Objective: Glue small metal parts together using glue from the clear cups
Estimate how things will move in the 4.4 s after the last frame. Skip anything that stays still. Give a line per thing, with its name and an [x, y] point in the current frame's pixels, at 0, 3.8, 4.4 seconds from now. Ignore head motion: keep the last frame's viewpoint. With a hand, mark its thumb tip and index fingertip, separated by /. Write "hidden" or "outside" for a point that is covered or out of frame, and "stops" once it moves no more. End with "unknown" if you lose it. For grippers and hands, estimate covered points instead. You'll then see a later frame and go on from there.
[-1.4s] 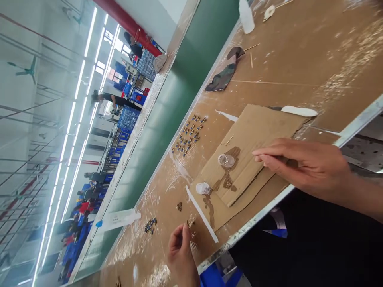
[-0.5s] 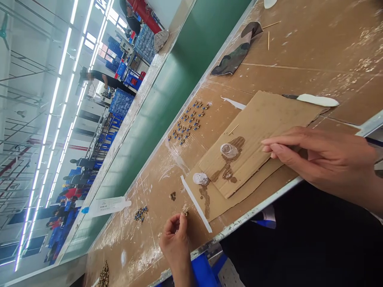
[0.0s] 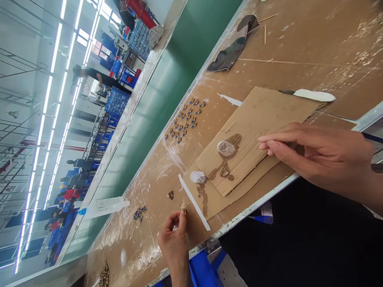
small gold and blue metal part: [184, 211] [186, 219] [184, 139]
left hand: [184, 211]/[182, 215] [177, 220]/[175, 213] [179, 138]/[178, 139]
right hand: [269, 142]/[261, 141] [265, 192]/[251, 196] [261, 143]/[253, 140]

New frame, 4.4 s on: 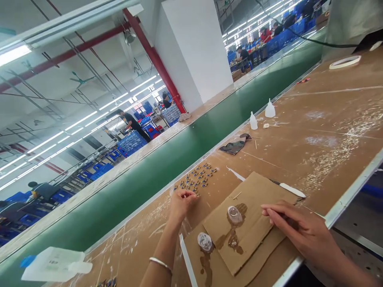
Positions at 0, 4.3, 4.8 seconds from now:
left hand: [194, 192]/[192, 192] outside [125, 285]/outside

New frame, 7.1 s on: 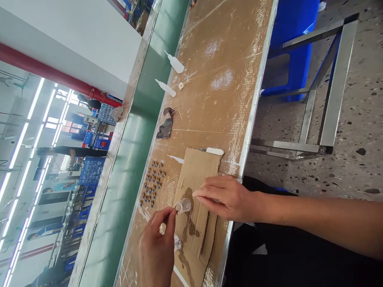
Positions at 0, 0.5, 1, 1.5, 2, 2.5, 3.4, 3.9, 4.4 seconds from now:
small gold and blue metal part: [177, 209] [178, 208] [174, 216] outside outside outside outside outside outside
left hand: [175, 211]/[175, 214] [176, 212]/[176, 215] [172, 221]/[171, 220] outside outside outside outside outside outside
right hand: [200, 200]/[195, 199] [200, 199]/[195, 198] [201, 198]/[195, 198] [201, 205]/[195, 206] [200, 207]/[196, 208] [199, 209]/[198, 207] [199, 207]/[196, 206] [200, 207]/[196, 208] outside

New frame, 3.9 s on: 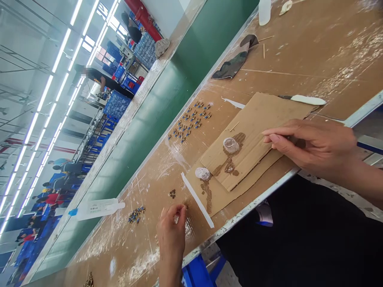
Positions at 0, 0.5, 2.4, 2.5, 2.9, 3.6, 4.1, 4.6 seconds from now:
small gold and blue metal part: [186, 206] [219, 230] [241, 245] [241, 245] [239, 243] [235, 237] [234, 236] [192, 191]
left hand: [185, 207]/[186, 213] [216, 238]/[215, 235] unknown
right hand: [275, 135]/[267, 135] [231, 226]/[223, 226] [240, 237]/[236, 240] [240, 238]/[236, 239] [241, 239]/[237, 240] [243, 241]/[237, 240] [242, 240]/[236, 240] [272, 162]/[259, 164]

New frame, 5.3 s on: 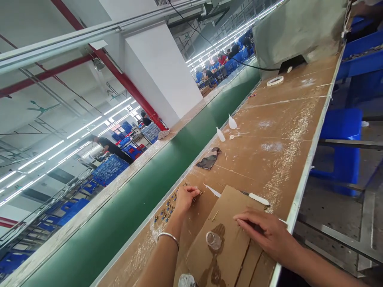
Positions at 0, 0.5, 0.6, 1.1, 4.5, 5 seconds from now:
left hand: [199, 189]/[197, 187] [147, 253]/[148, 256] outside outside outside unknown
right hand: [241, 219]/[234, 222] [243, 227]/[239, 224] [243, 230]/[240, 225] [247, 231]/[244, 222] unknown

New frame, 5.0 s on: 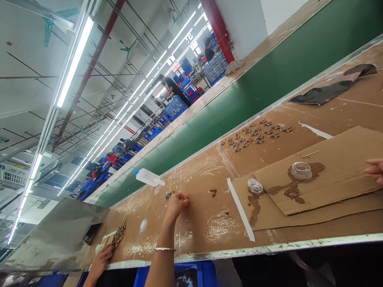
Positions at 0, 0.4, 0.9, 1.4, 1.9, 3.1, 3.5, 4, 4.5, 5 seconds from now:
small gold and blue metal part: [187, 203] [194, 196] [225, 187] [259, 171] [260, 163] hidden [274, 159] [294, 170] [321, 184] [292, 161]
left hand: [123, 236]/[124, 230] [194, 191]/[193, 191] [224, 186]/[219, 185] [262, 169]/[248, 169] [265, 162]/[246, 159] [264, 164]/[268, 170] [279, 152]/[262, 149] unknown

